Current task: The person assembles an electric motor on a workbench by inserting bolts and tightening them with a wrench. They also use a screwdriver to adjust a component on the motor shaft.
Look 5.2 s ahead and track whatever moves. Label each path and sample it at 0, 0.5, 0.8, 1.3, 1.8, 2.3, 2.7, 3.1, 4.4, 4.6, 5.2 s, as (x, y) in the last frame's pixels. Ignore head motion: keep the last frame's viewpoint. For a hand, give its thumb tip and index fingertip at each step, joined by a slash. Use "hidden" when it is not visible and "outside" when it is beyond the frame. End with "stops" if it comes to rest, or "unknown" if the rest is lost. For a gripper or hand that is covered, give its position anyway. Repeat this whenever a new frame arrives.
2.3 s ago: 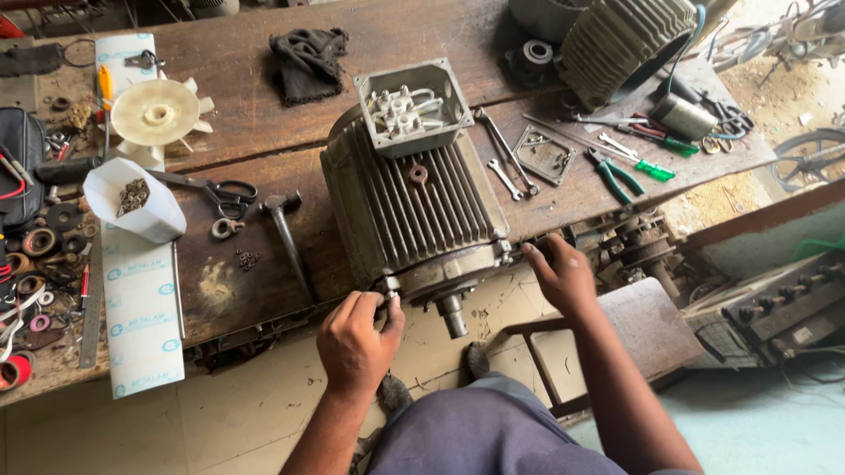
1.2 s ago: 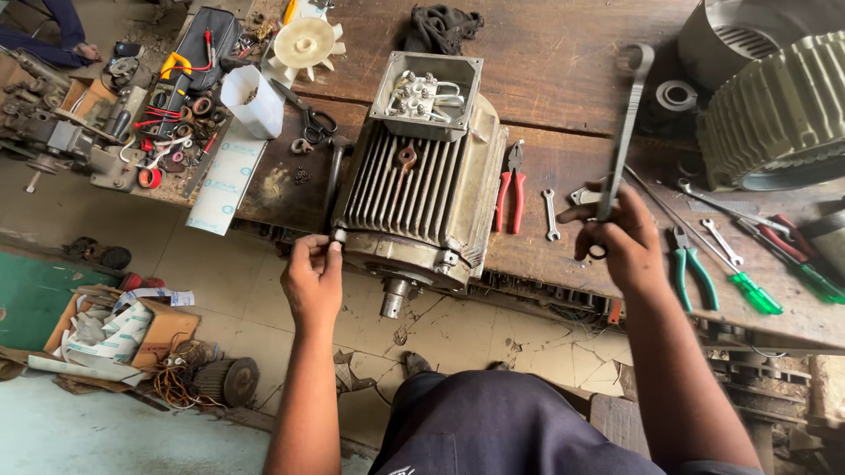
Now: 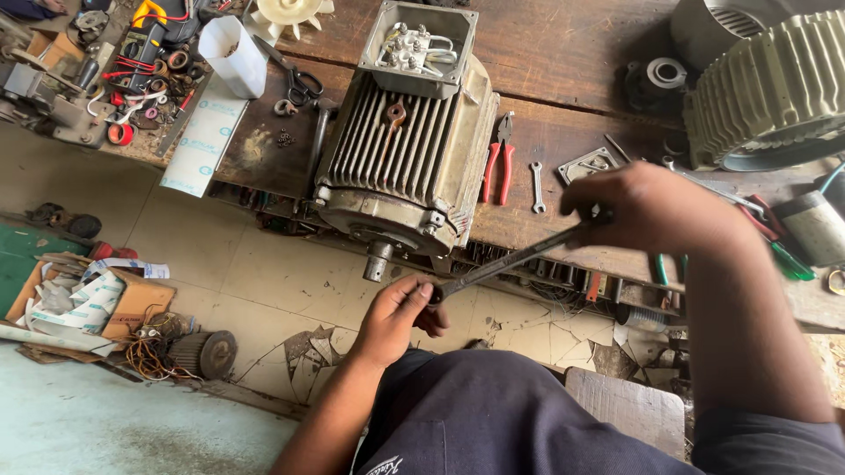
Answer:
long offset ring wrench: (515, 257) (502, 206) (494, 197) (467, 350) (475, 301) (349, 208) (342, 218) (344, 218) (491, 293) (519, 286) (346, 202)
left hand: (425, 287)/(437, 300) (439, 283)/(447, 274) (441, 282)/(451, 270) (438, 262)/(447, 260) (437, 309)/(447, 311) (429, 244)/(421, 243) (437, 240)/(442, 236) (440, 240)/(446, 242) (428, 269)/(441, 269) (436, 282)/(448, 279) (440, 248)/(447, 254)
right hand: (567, 246)/(557, 212) (530, 216)/(539, 212) (528, 198)/(551, 176) (516, 276)/(498, 228) (526, 287)/(519, 279) (315, 205)/(339, 198) (313, 217)/(341, 209) (313, 219)/(330, 203) (540, 340)/(524, 310) (607, 338)/(599, 287) (317, 196)/(311, 164)

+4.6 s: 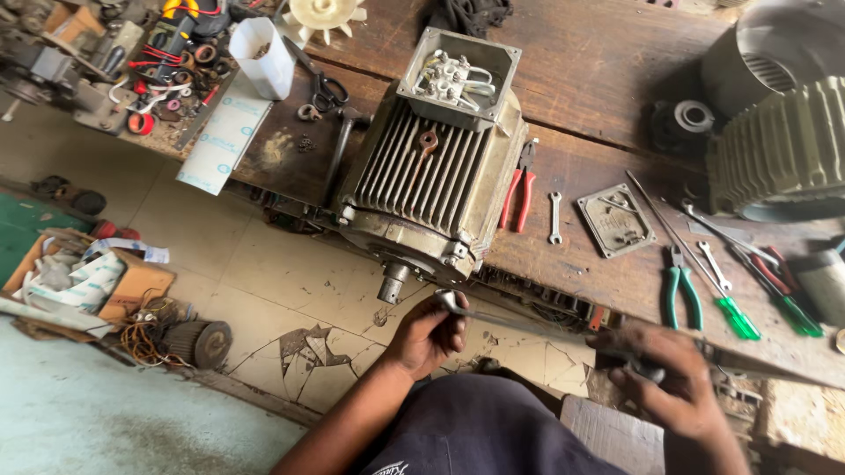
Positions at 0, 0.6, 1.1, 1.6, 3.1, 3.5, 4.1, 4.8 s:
long offset ring wrench: (541, 331) (378, 224) (364, 243) (490, 306) (497, 277) (395, 224) (344, 243) (445, 293)
left hand: (449, 306)/(462, 304) (457, 273)/(462, 278) (456, 271)/(466, 279) (443, 276)/(459, 284) (460, 303)/(471, 309) (452, 272)/(462, 275) (447, 267)/(453, 280) (437, 271)/(448, 282)
right hand: (623, 389)/(620, 337) (344, 219)/(341, 185) (371, 256)/(347, 204) (493, 331)/(489, 326) (490, 288)/(488, 274) (359, 218)/(388, 206) (324, 242)/(312, 222) (453, 311)/(454, 305)

